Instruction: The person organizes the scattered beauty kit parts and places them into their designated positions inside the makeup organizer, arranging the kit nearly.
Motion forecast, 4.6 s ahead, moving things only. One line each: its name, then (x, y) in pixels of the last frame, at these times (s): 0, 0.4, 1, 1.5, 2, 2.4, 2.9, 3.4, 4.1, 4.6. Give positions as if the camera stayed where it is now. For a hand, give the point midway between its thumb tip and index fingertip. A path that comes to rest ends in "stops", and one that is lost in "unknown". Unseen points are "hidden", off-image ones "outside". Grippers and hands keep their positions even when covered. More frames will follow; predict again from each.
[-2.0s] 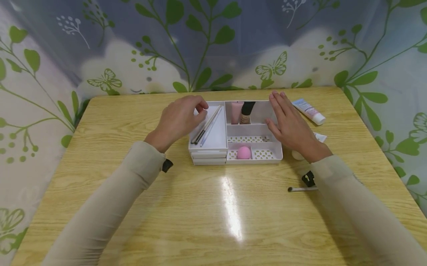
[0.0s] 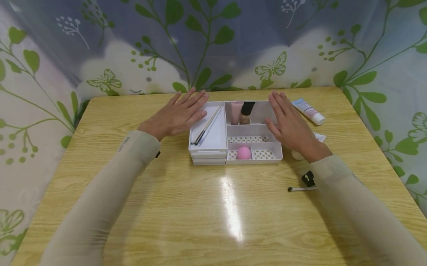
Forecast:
white-handled makeup brush with dark tip: (312, 188) (312, 188) (312, 188) (312, 188) (312, 188) (312, 188) (312, 188) (314, 190) (314, 188) (311, 180)
right hand: (266, 109) (268, 111) (275, 114) (284, 122) (294, 142) (300, 157) (307, 159) (308, 180) (310, 186) (306, 178)

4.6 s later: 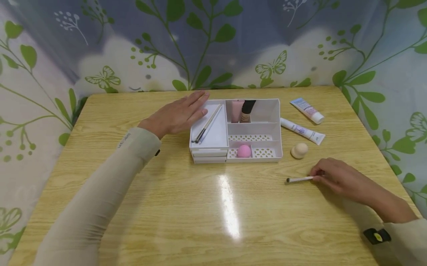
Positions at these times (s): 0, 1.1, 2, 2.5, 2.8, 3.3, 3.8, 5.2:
white-handled makeup brush with dark tip: (310, 178) (282, 145) (237, 132) (220, 125) (215, 125) (209, 128) (208, 132) (212, 124)
right hand: (305, 176) (282, 144) (241, 130) (226, 119) (220, 116) (214, 121) (213, 126) (220, 113)

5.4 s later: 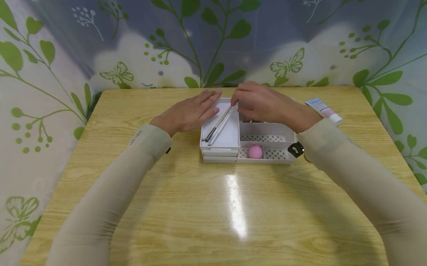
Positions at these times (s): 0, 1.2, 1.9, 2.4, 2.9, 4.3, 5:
right hand: (235, 110) (245, 104) (275, 96) (296, 104) (308, 120) (314, 149) (313, 153)

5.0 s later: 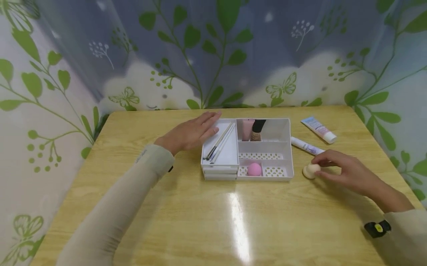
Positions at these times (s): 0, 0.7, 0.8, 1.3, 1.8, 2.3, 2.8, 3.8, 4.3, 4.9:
beige makeup sponge: (312, 171) (308, 158) (304, 157) (288, 158) (276, 167) (272, 171) stops
right hand: (310, 167) (306, 156) (303, 155) (287, 156) (276, 163) (273, 167) (282, 159) (313, 146) (317, 154) (318, 156)

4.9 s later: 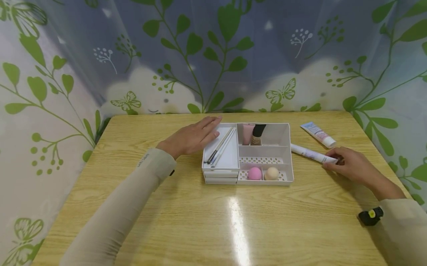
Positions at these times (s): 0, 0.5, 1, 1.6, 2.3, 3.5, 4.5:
slim white tube with purple label: (314, 155) (315, 149) (319, 142) (314, 124) (289, 116) (268, 131) (269, 133)
right hand: (318, 160) (321, 150) (321, 135) (315, 118) (288, 111) (267, 126) (287, 117)

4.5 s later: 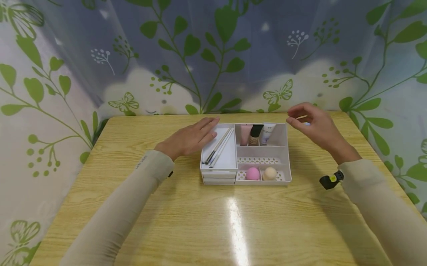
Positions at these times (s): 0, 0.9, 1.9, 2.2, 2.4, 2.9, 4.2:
blue and pink tube with white cap: (314, 134) (314, 134) (310, 137) (307, 137) (306, 133) (307, 124) (292, 116)
right hand: (284, 118) (307, 123) (305, 138) (301, 137) (300, 133) (301, 117) (292, 111)

